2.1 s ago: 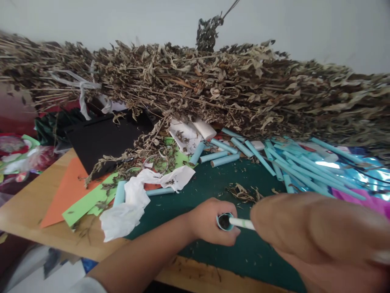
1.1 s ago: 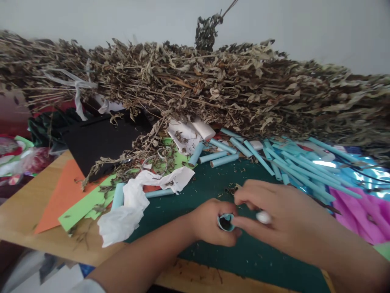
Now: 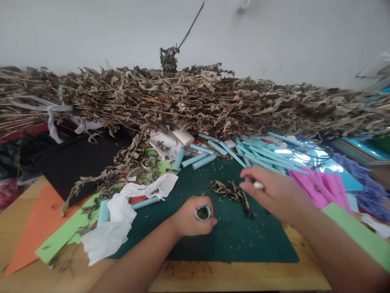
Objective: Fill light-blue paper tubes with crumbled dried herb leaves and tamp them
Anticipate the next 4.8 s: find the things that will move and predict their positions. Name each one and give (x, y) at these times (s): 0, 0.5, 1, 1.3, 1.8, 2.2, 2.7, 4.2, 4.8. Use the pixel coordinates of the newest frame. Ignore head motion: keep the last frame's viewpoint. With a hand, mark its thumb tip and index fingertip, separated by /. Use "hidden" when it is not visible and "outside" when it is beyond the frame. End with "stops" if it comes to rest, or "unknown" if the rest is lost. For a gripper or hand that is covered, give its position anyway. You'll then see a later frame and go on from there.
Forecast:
light-blue paper tube: (203, 212) (203, 212) (201, 212) (201, 214) (197, 194) (198, 198) (177, 192) stops
white tamping stick: (258, 186) (220, 227) (234, 231) stops
small bunch of dried herb leaves: (227, 190) (227, 190) (217, 188) (217, 186) (224, 192) (220, 189) (209, 200) (205, 197) (205, 217)
left hand: (215, 223)/(208, 220) (216, 221)/(209, 219) (214, 223)/(208, 220) (213, 224)/(207, 219) (204, 202)/(199, 189) (208, 206)/(198, 193) (221, 222)/(206, 185) (207, 198)/(198, 202) (210, 220)/(206, 221)
right hand: (238, 186)/(238, 182) (227, 219)/(214, 207) (220, 191)/(217, 186) (221, 188)/(216, 180) (221, 182)/(219, 173) (219, 181)/(220, 173) (208, 194)/(211, 183) (207, 201)/(203, 191) (207, 226)/(197, 208)

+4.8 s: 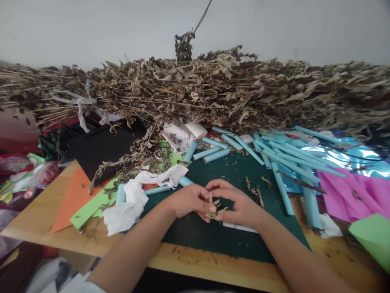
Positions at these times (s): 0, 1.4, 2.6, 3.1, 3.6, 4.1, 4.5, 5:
small bunch of dried herb leaves: (214, 209) (219, 202) (215, 194) (215, 188) (216, 190) stops
left hand: (218, 211)/(214, 212) (219, 202)/(221, 202) (217, 190)/(216, 198) (216, 188)/(214, 189) (218, 194)/(218, 199) (215, 197)/(224, 198) (215, 191)/(213, 200) (215, 187)/(212, 198)
right hand: (215, 217)/(206, 198) (215, 201)/(216, 196) (217, 192)/(217, 193) (219, 189)/(213, 187) (216, 192)/(212, 187) (220, 189)/(219, 190) (218, 190)/(217, 192) (214, 193)/(214, 191)

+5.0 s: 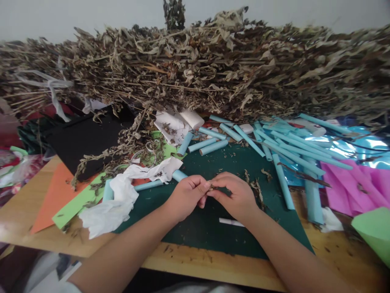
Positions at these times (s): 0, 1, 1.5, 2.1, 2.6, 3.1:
light-blue paper tube: (180, 176) (180, 176) (180, 176) (180, 176) (184, 181) (187, 185)
small bunch of dried herb leaves: (213, 187) (214, 189) (209, 188) (209, 187) (204, 184) (185, 160)
left hand: (210, 183)/(206, 195) (215, 186)/(212, 194) (210, 183)/(203, 193) (213, 186)/(209, 197) (206, 186)/(203, 191) (185, 162)/(186, 166)
right hand: (208, 189)/(209, 187) (214, 187)/(209, 188) (210, 194)/(207, 184) (212, 189)/(208, 188) (207, 188)/(206, 183) (189, 208)/(186, 201)

